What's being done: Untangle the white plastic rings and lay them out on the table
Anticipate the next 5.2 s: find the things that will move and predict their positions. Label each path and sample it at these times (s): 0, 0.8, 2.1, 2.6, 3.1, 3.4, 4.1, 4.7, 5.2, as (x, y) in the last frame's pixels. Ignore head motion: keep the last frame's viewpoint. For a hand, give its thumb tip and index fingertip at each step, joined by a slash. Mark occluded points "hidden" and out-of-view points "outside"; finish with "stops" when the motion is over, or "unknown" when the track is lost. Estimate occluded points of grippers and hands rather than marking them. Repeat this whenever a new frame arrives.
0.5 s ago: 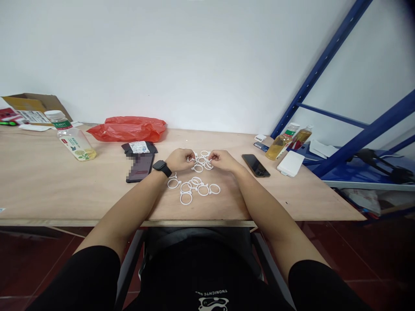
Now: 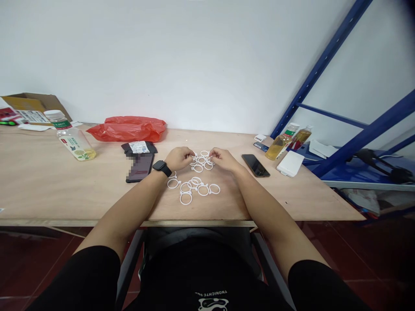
left hand: (190, 157)/(194, 156) (188, 155)/(192, 157) (178, 173)/(178, 167) (184, 163)/(186, 162) (182, 170)/(185, 166) (184, 170)/(185, 165) (181, 164)/(182, 166) (182, 168)/(185, 166) (182, 163)/(184, 163)
right hand: (213, 159)/(210, 158) (216, 156)/(214, 158) (213, 154)/(207, 153) (211, 157)/(207, 154) (209, 157)/(209, 151) (212, 152)/(213, 150) (217, 152)/(216, 150) (219, 152)/(218, 152) (216, 156)/(212, 153)

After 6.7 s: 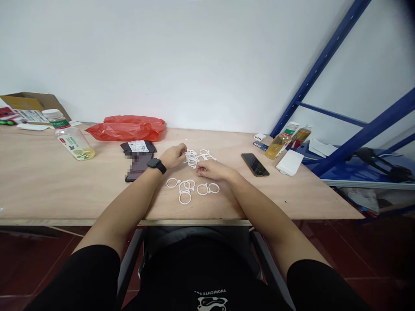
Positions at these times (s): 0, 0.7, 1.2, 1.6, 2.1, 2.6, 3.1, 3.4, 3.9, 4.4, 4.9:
small cluster of linked white rings: (181, 184) (181, 184) (181, 184) (181, 184) (181, 184) (184, 179) (191, 171) (195, 165) (196, 161) hidden hidden
left hand: (183, 156)/(186, 154) (185, 156)/(189, 155) (182, 152)/(187, 153) (184, 154)/(188, 156) (186, 155)/(190, 152) (187, 155)/(190, 154) (189, 167)/(196, 166) (194, 171)/(200, 162) (190, 160)/(195, 158) stops
right hand: (200, 173)/(197, 174) (208, 161)/(205, 161) (211, 156)/(210, 159) (210, 156)/(206, 156) (196, 170)/(189, 169) (188, 182)/(181, 181) (196, 174)/(192, 174) (194, 164)/(195, 164) (204, 156)/(202, 154) (202, 165)/(197, 161) (206, 161)/(202, 162)

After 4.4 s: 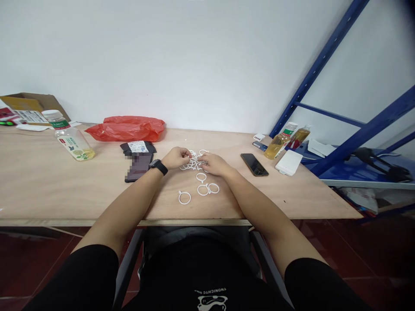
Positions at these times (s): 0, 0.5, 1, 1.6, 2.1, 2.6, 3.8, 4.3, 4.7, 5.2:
white plastic ring: (202, 190) (202, 190) (202, 190) (202, 190) (202, 190) (202, 190) (203, 189) (197, 171) (195, 171) (193, 170)
left hand: (188, 160)/(191, 160) (188, 159)/(192, 159) (187, 160)/(191, 159) (188, 155)/(192, 156) (185, 153)/(189, 153) (183, 151)/(189, 154) (205, 188)/(207, 185) (198, 169)/(203, 167) (197, 167)/(200, 165) (195, 166)/(198, 165)
right hand: (202, 165)/(197, 161) (205, 162)/(202, 162) (207, 156)/(205, 155) (211, 155)/(205, 157) (210, 156)/(203, 156) (209, 158)/(203, 154) (206, 167)/(200, 169) (206, 163)/(201, 165) (207, 163)/(201, 164) (208, 161)/(204, 165)

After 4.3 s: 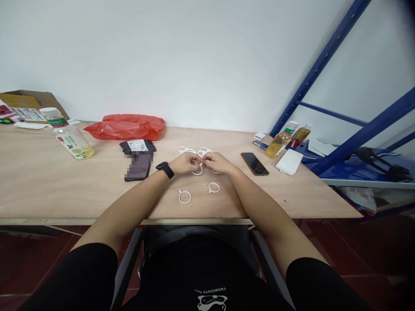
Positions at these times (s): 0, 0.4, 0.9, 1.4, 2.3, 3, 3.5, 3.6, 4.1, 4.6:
white plastic ring: (214, 187) (214, 187) (214, 187) (214, 187) (213, 186) (214, 177) (209, 169) (208, 167) (204, 167) hidden
left hand: (198, 168)/(203, 166) (197, 166)/(200, 164) (195, 165)/(198, 163) (193, 159)/(197, 161) (185, 193)/(190, 183) (198, 162)/(197, 159) (200, 155)/(193, 156) (199, 156)/(196, 153) (198, 153)/(196, 149) (193, 157)/(197, 156)
right hand: (207, 162)/(201, 164) (207, 161)/(201, 163) (209, 159)/(204, 164) (209, 159)/(203, 158) (212, 185)/(208, 182) (208, 180)/(208, 177) (200, 167)/(202, 166) (200, 166)/(201, 164) (201, 165)/(199, 163) (205, 160)/(199, 160)

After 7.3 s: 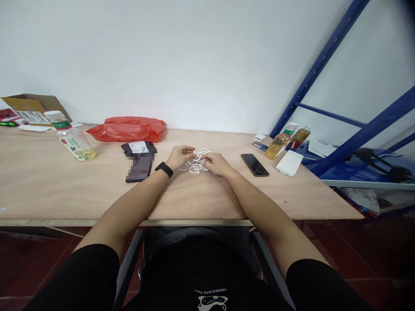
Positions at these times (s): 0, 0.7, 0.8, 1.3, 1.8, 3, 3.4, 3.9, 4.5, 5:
left hand: (197, 155)/(195, 150) (189, 153)/(193, 153) (188, 153)/(192, 153) (192, 157)/(197, 152) (201, 178)/(197, 151) (202, 173)/(197, 155) (202, 171)/(197, 155) (199, 165)/(196, 154) stops
right hand: (206, 162)/(199, 159) (207, 162)/(199, 159) (207, 163)/(199, 159) (206, 158)/(200, 153) (202, 171)/(204, 153) (198, 166)/(199, 153) (199, 164)/(198, 152) (203, 159)/(201, 154) (212, 161)/(208, 159) (204, 162)/(203, 162)

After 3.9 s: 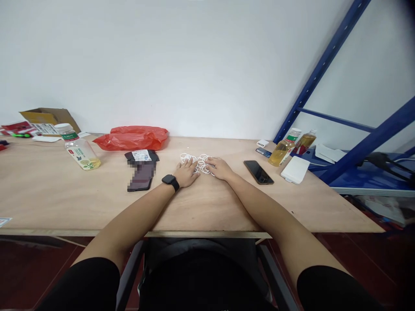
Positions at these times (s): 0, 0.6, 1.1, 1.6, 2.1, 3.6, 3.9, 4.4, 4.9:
left hand: (201, 172)/(198, 161) (201, 173)/(199, 161) (201, 171)/(201, 163) (201, 171)/(203, 167) (199, 169)/(203, 166) (195, 183)/(191, 185) (196, 174)/(189, 178) (190, 174)/(190, 169) (192, 165)/(190, 162)
right hand: (205, 166)/(203, 161) (214, 168)/(210, 166) (206, 169)/(205, 169) (202, 169)/(200, 169) (203, 168)/(201, 165) (198, 174)/(195, 174) (201, 169)/(198, 168) (206, 163)/(204, 163) (202, 171)/(200, 172)

